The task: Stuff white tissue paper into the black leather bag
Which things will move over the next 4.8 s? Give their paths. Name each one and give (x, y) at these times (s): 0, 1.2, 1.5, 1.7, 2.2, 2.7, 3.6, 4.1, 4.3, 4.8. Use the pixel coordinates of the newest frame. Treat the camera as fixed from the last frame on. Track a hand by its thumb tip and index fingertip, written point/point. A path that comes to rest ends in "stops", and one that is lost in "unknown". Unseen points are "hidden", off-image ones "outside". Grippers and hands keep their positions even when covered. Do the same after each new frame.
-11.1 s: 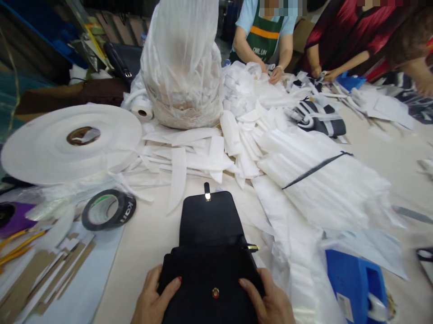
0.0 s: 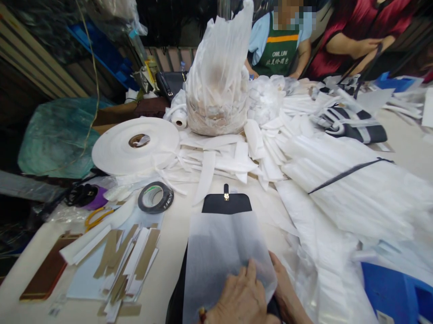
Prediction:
black leather bag: (226, 252) (228, 246) (227, 247) (226, 248) (222, 212) stops
white tissue paper sheet: (225, 263) (228, 263) (229, 261) (228, 266) (225, 262) (220, 263) (224, 255) stops
left hand: (257, 307)/(257, 288) (192, 248)/(184, 236) (187, 255)/(180, 243) (191, 251)/(185, 237) (189, 249)/(183, 232) (192, 258)/(205, 246) (204, 276)/(207, 246) (198, 274)/(205, 250) (197, 273)/(204, 252) (198, 272)/(203, 255)
right hand: (256, 261)/(258, 250) (252, 260)/(254, 249) (251, 259)/(256, 248) (257, 258)/(268, 244) (255, 271)/(249, 254) (269, 273)/(256, 255) (242, 268)/(240, 237) (237, 258)/(239, 240) stops

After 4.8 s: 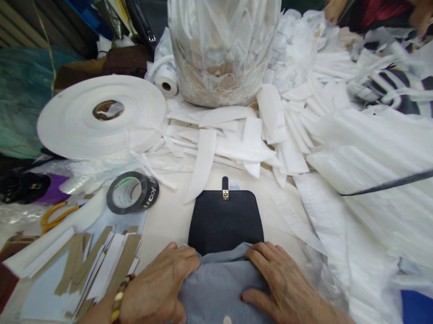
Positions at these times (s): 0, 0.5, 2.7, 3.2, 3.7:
white tissue paper sheet: (222, 288) (219, 296) hidden (226, 269) (228, 282)
thin white foam stick: hidden hidden (230, 160) (245, 197) (248, 184)
curved white foam strip: (204, 165) (204, 165) (204, 165) (195, 192) (179, 233)
right hand: (245, 294)/(242, 260) (240, 292)/(247, 276) (237, 176)/(227, 169) (263, 207)/(258, 204) (261, 217)/(256, 212)

